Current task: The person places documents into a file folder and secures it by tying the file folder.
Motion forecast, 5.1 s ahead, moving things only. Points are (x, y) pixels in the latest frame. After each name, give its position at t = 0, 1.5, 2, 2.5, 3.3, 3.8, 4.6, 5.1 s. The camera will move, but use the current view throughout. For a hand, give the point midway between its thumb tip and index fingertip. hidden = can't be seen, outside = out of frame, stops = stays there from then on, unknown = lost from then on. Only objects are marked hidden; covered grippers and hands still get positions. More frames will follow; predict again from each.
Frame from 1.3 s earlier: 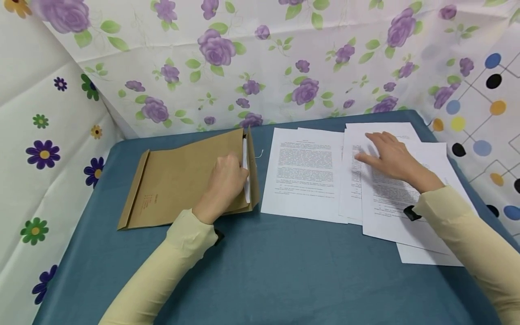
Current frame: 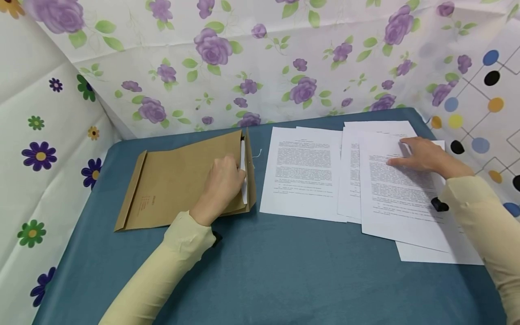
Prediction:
printed white sheet: (403, 189) (408, 194) (423, 183) (416, 154) (343, 107) (312, 119) (291, 153) (274, 162)
right hand: (389, 152) (413, 148) (436, 134) (439, 102) (385, 91) (351, 102) (322, 128) (312, 141)

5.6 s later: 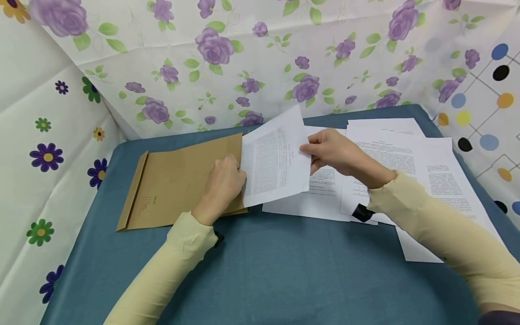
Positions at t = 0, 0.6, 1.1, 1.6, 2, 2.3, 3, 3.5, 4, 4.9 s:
printed white sheet: (256, 167) (248, 170) (249, 170) (249, 169) (248, 169) (249, 170) (249, 169) (247, 170) (245, 170) (242, 169)
right hand: (295, 152) (289, 153) (271, 162) (267, 162) (254, 160) (249, 157) (259, 167) (252, 170) (244, 172) (239, 170)

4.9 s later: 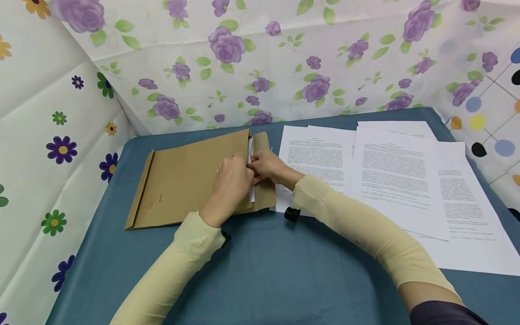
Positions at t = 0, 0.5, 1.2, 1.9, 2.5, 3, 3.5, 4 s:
right hand: (247, 169) (246, 165) (256, 156) (271, 158) (297, 154) (326, 149) (362, 140) (378, 137)

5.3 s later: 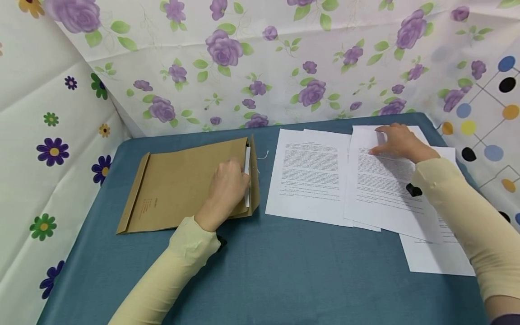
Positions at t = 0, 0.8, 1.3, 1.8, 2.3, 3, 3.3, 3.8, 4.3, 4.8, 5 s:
printed white sheet: (391, 184) (393, 180) (404, 165) (428, 131) (411, 99) (355, 105) (327, 122) (316, 143) (308, 162) (298, 164) (296, 163)
right hand: (367, 143) (378, 136) (411, 116) (457, 87) (451, 62) (398, 87) (368, 102) (352, 120) (340, 130) (326, 136) (324, 134)

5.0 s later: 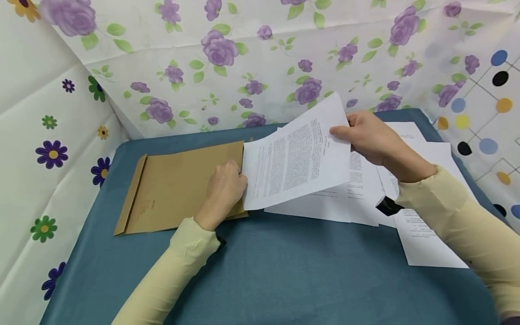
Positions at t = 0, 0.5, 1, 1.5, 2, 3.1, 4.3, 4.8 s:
printed white sheet: (291, 160) (285, 162) (283, 159) (274, 163) (251, 170) (249, 172) stops
right hand: (320, 131) (319, 134) (317, 137) (307, 139) (275, 146) (257, 175) (255, 183) (255, 184)

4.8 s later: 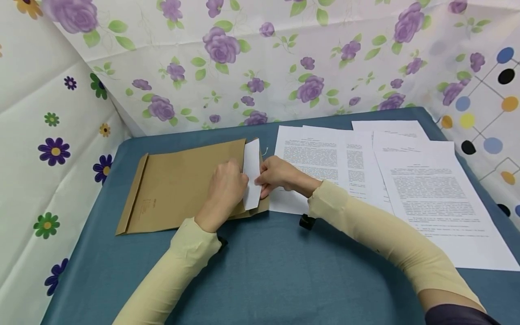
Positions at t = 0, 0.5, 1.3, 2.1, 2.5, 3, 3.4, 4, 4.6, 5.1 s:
right hand: (257, 182) (253, 181) (248, 178) (248, 175) (249, 174) (248, 171) (252, 167) (281, 156) (310, 147) (309, 138)

